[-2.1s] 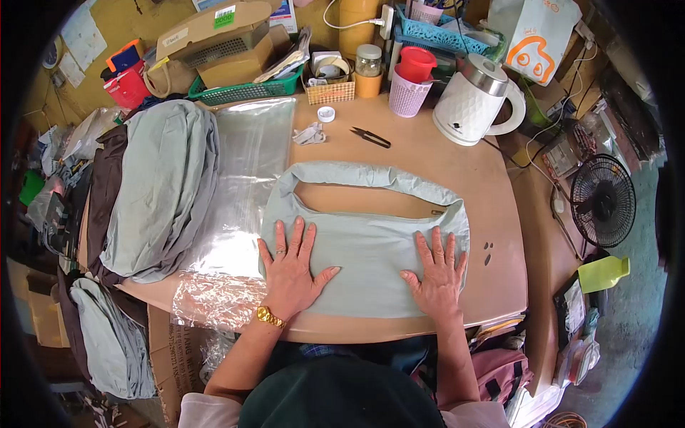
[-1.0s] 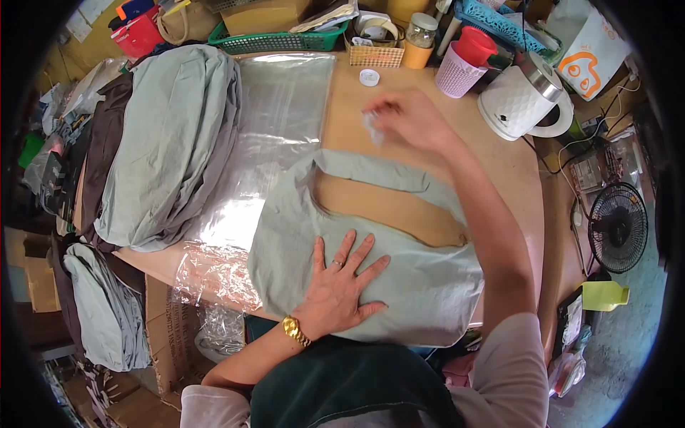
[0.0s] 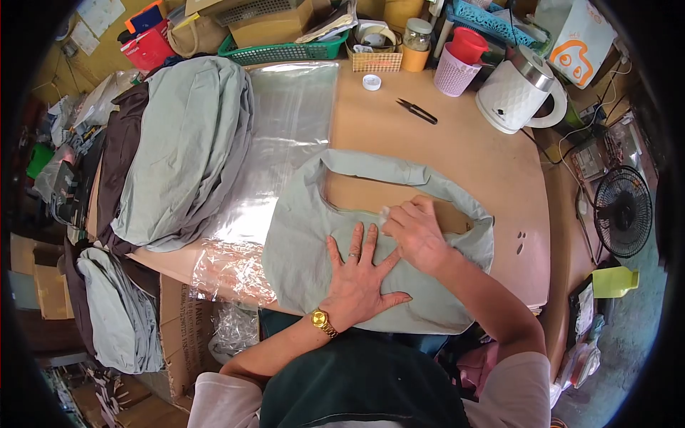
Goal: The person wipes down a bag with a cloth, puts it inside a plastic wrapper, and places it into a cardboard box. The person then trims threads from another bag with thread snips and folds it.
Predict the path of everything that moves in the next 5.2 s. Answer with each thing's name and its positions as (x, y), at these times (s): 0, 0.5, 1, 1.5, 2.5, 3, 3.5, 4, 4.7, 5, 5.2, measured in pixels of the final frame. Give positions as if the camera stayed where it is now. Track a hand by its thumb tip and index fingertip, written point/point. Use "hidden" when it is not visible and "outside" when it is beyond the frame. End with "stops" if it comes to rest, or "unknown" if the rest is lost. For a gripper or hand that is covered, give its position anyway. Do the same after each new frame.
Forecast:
light grey-green fabric shoulder bag: (378, 259) (377, 257) (376, 258) (369, 259) (376, 260) (376, 257) (373, 259) (372, 254) (376, 262) (378, 274) (377, 276)
small white wiping cloth: (385, 214) (405, 221) (390, 217) (388, 219) (404, 227) (388, 218) (400, 219) (368, 213) (401, 219) (389, 219) (395, 238)
left hand: (407, 298)/(400, 247) (408, 297)/(401, 246) (407, 299)/(399, 248) outside (398, 282)/(401, 252) (396, 279)/(399, 250) (397, 278)/(400, 248) (393, 273)/(393, 244) (381, 231)/(378, 205) (373, 280)/(374, 250) (370, 279)/(373, 249)
right hand: (394, 238)/(390, 230) (414, 241)/(412, 239) (397, 234)/(394, 232) (401, 232)/(388, 231) (413, 237)/(406, 235) (399, 233)/(392, 230) (410, 238)/(406, 237) (383, 223)/(377, 222) (405, 229)/(404, 224) (399, 222)/(398, 220) (402, 241)/(400, 243)

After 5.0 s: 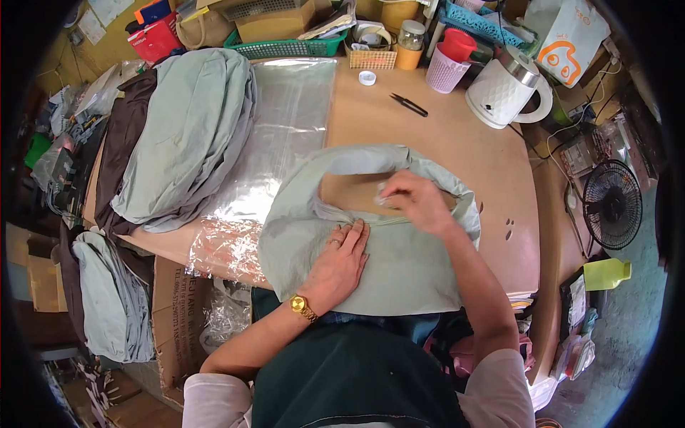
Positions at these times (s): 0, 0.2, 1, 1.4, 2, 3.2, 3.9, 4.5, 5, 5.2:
light grey-green fabric shoulder bag: (370, 253) (370, 254) (369, 252) (369, 252) (370, 253) (390, 269) (378, 265) (364, 258) (354, 263) (353, 264)
small white wiping cloth: (381, 195) (387, 215) (384, 216) (378, 213) (364, 195) (342, 230) (387, 171) (417, 164) (440, 159) (419, 176)
left hand: (365, 257)/(367, 227) (363, 256)/(366, 226) (366, 254)/(367, 223) (365, 255)/(373, 224) (364, 255)/(371, 224) (342, 238)/(335, 196) (311, 218)/(320, 178) (401, 223)/(413, 195) (386, 242)/(391, 218) (390, 236)/(387, 223)
right hand: (390, 201)/(389, 198) (394, 220)/(391, 220) (391, 220)/(389, 222) (387, 217)/(380, 217) (369, 208)/(364, 205) (345, 223)/(347, 224) (395, 175)/(394, 168) (434, 144)/(432, 137) (425, 177)/(423, 151) (422, 178)/(421, 158)

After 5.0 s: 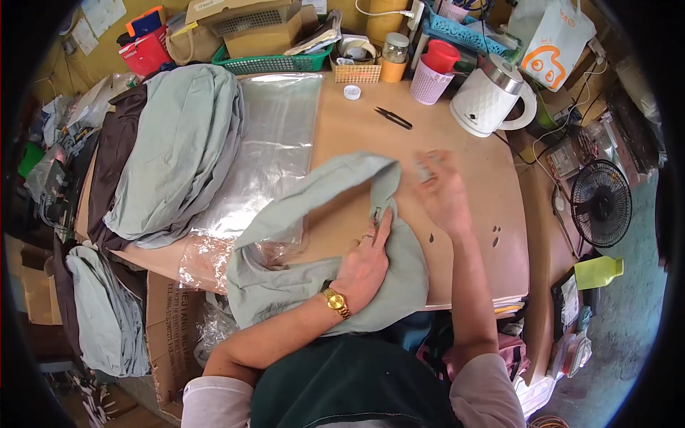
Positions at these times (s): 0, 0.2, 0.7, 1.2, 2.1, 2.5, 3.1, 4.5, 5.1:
light grey-green fabric shoulder bag: (342, 276) (341, 277) (339, 279) (341, 273) (334, 273) (332, 249) (364, 251) (386, 232) (390, 234)
small white wiping cloth: (424, 171) (404, 190) (377, 198) (381, 181) (398, 159) (359, 96) stops
left hand: (373, 255)/(377, 231) (377, 249)/(373, 236) (380, 255)/(380, 239) (369, 252)/(377, 217) (369, 250)/(378, 219) (361, 174)/(357, 158) (286, 309)/(294, 301) (289, 160)/(312, 153) (363, 236)/(359, 204)
right hand: (409, 191)/(406, 165) (405, 192)/(404, 172) (377, 200)/(379, 198) (376, 183)/(382, 180) (393, 162)/(398, 159) (372, 261)/(383, 221) (455, 271)/(454, 267) (502, 194)/(464, 168) (433, 195)/(434, 183)

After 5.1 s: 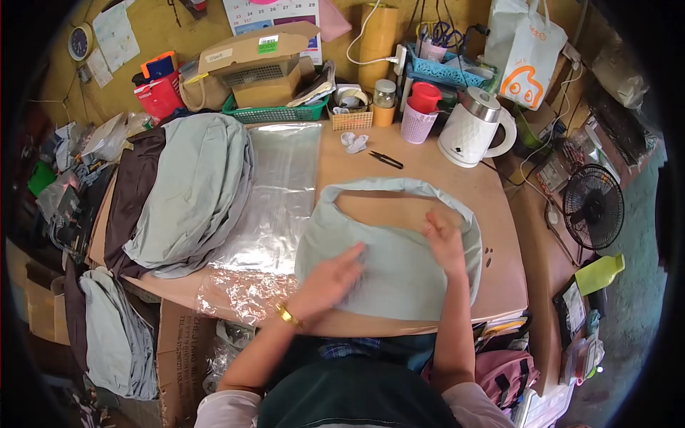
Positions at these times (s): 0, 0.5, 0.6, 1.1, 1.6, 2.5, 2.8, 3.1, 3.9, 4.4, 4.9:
light grey-green fabric shoulder bag: (385, 262) (381, 307) (382, 309) (374, 311) (370, 313) (381, 305) (383, 308) (386, 308) (392, 267) (390, 262) (384, 249)
left hand: (360, 263)/(357, 237) (366, 330)/(363, 299) (377, 307)/(376, 273) (330, 248)/(355, 253) (314, 268)/(340, 264) (348, 243)/(367, 224) (395, 240)/(412, 264) (440, 258)/(431, 283) (344, 217)/(338, 184) (327, 318)/(327, 311) (316, 292)/(314, 290)
right hand: (422, 224)/(424, 214) (397, 307)/(398, 274) (369, 249)/(371, 227) (386, 247)/(379, 241) (364, 254)/(380, 253) (438, 258)/(437, 270) (435, 236)/(435, 249) (434, 239)/(438, 252) (438, 218)/(453, 189) (454, 300)/(456, 287) (459, 286)/(461, 277)

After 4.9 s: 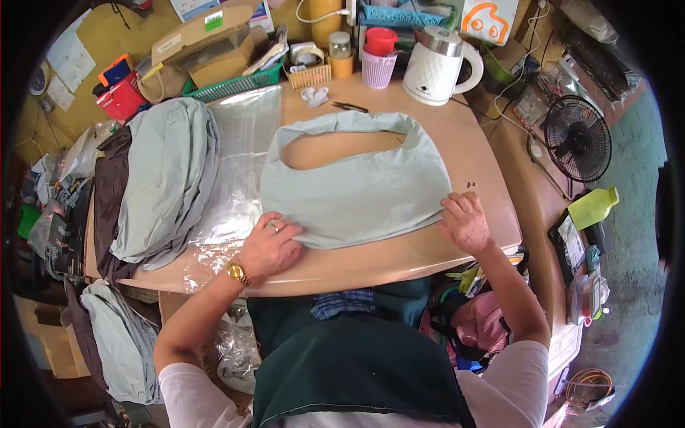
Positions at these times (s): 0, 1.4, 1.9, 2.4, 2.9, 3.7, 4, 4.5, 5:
light grey-green fabric shoulder bag: (355, 193) (363, 132) (377, 165) (366, 208) (367, 191) (356, 217) (356, 223) (353, 217) (354, 201)
left hand: (294, 248)/(291, 246) (256, 86)/(254, 69) (242, 79)/(244, 77) (296, 155)/(293, 156) (291, 145)/(288, 147) (334, 232)/(321, 200) (305, 160)/(318, 163) (316, 210)/(324, 190) (373, 243)/(361, 204)
right hand: (443, 223)/(443, 213) (502, 97)/(499, 85) (503, 87)/(490, 78) (420, 149)/(416, 159) (423, 141)/(423, 144) (398, 228)/(405, 192) (399, 153)/(380, 161) (425, 152)/(408, 151) (401, 206)/(415, 174)

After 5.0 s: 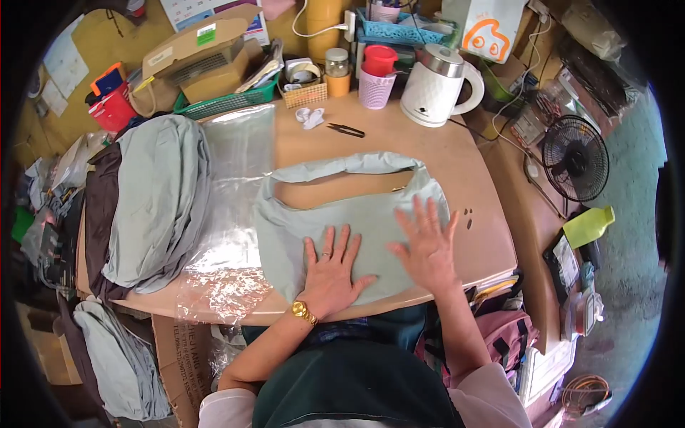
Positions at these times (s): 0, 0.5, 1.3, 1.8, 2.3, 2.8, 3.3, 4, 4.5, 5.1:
clear plastic wrapper: (230, 212) (230, 212) (230, 212) (220, 223) (224, 220) (230, 218) (231, 213) (229, 211) (232, 221) (223, 234)
left hand: (370, 276)/(357, 237) (293, 295)/(296, 290) (308, 304)/(306, 260) (185, 277)/(178, 276) (231, 257)/(212, 235) (196, 235)/(197, 242) (210, 243)/(204, 242) (185, 254)/(186, 253) (204, 296)/(200, 280) (188, 337)/(185, 319)
right hand: (398, 239)/(414, 206) (445, 265)/(448, 265) (377, 278)/(380, 238) (216, 302)/(210, 276) (195, 291)/(193, 283) (217, 288)/(209, 276) (236, 290)/(225, 264) (206, 272)/(202, 232) (203, 260)/(203, 229) (196, 298)/(190, 267)

